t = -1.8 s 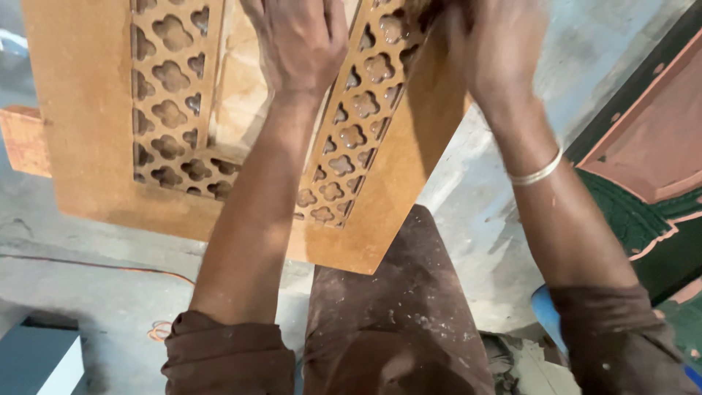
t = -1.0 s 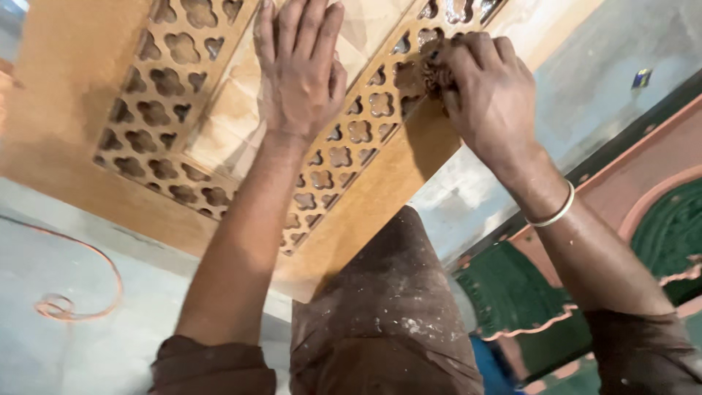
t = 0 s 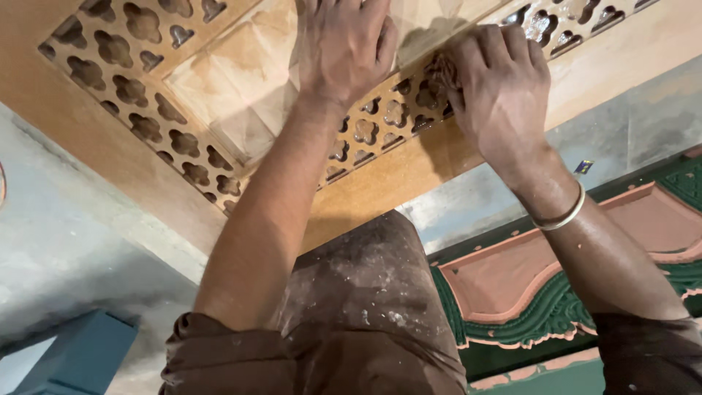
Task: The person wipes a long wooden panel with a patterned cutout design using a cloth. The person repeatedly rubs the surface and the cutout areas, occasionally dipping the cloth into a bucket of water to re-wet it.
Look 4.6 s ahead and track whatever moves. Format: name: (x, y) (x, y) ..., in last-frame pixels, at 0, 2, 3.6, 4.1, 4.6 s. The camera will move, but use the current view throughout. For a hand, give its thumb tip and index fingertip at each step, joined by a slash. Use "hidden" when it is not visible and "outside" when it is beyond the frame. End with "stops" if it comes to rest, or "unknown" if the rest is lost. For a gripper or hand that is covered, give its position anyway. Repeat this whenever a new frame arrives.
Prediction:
brown striped patterned cloth: (444, 77) (412, 124) hidden (565, 55) (541, 73)
left hand: (384, 15)/outside (387, 24)/(385, 17) (404, 41)/(437, 8) unknown
right hand: (455, 88)/(466, 54) (417, 130)/(413, 110) unknown

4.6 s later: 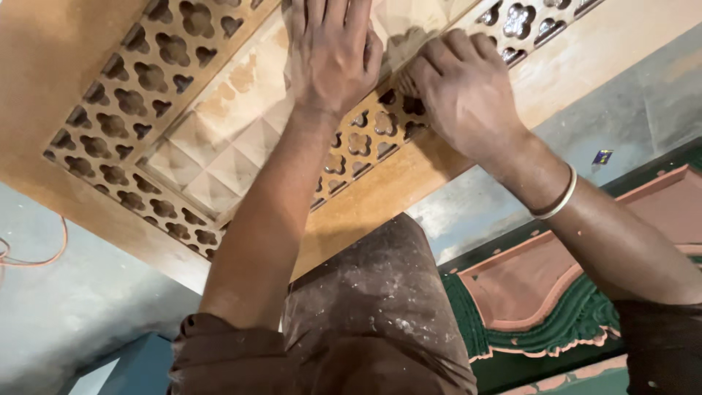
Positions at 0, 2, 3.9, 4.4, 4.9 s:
brown striped patterned cloth: (410, 83) outside hidden (502, 3) outside
right hand: (436, 69)/(430, 54) (559, 28)/(558, 1) unknown

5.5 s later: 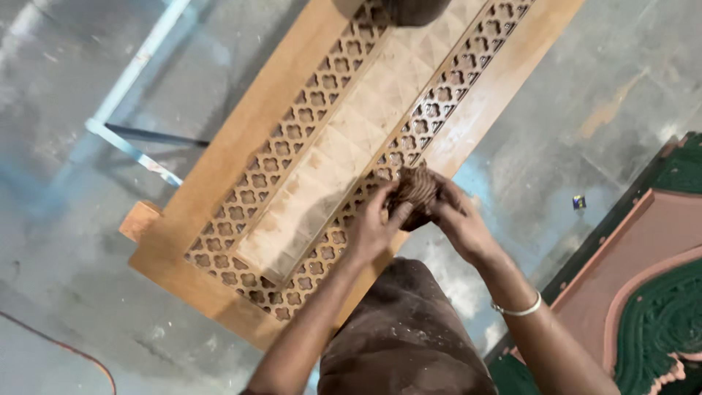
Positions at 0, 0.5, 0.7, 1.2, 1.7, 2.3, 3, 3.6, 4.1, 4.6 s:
brown striped patterned cloth: (416, 195) (419, 224) (434, 232) (466, 277) (430, 268) (513, 188) (617, 185) (570, 169) (616, 125) (423, 170)
left hand: (401, 203)/(396, 187) (402, 213)/(397, 205) (409, 216)/(406, 207) (465, 270)/(446, 243) (406, 249)/(406, 252) (392, 234)/(399, 245) (536, 160)/(515, 162) (534, 106)/(505, 112) outside outside
right hand: (428, 203)/(423, 175) (454, 217)/(454, 211) (473, 215)/(474, 211) (480, 238)/(476, 234) (469, 257)/(462, 253) (673, 129)/(658, 130) outside outside outside (589, 207)/(569, 201)

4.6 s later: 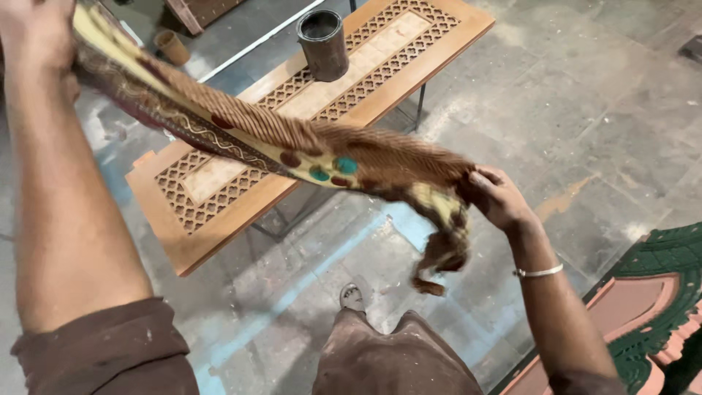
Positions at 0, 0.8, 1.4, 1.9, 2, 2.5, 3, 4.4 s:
brown striped patterned cloth: (318, 151) (367, 208) (424, 256) (385, 258) (382, 252) (360, 216) (343, 157) (292, 70)
left hand: outside (254, 203)/(277, 201) (414, 242)/(426, 232) (351, 262)/(371, 259) (356, 257)/(364, 249) (332, 216)/(335, 215) (331, 163)/(328, 152) (282, 109)/(271, 130)
right hand: (465, 182)/(454, 181) (411, 225)/(403, 175) (469, 236)/(451, 238) (392, 227)/(379, 237) (397, 223)/(381, 236) (358, 201)/(352, 181) (348, 148)/(351, 128) (290, 55)/(286, 70)

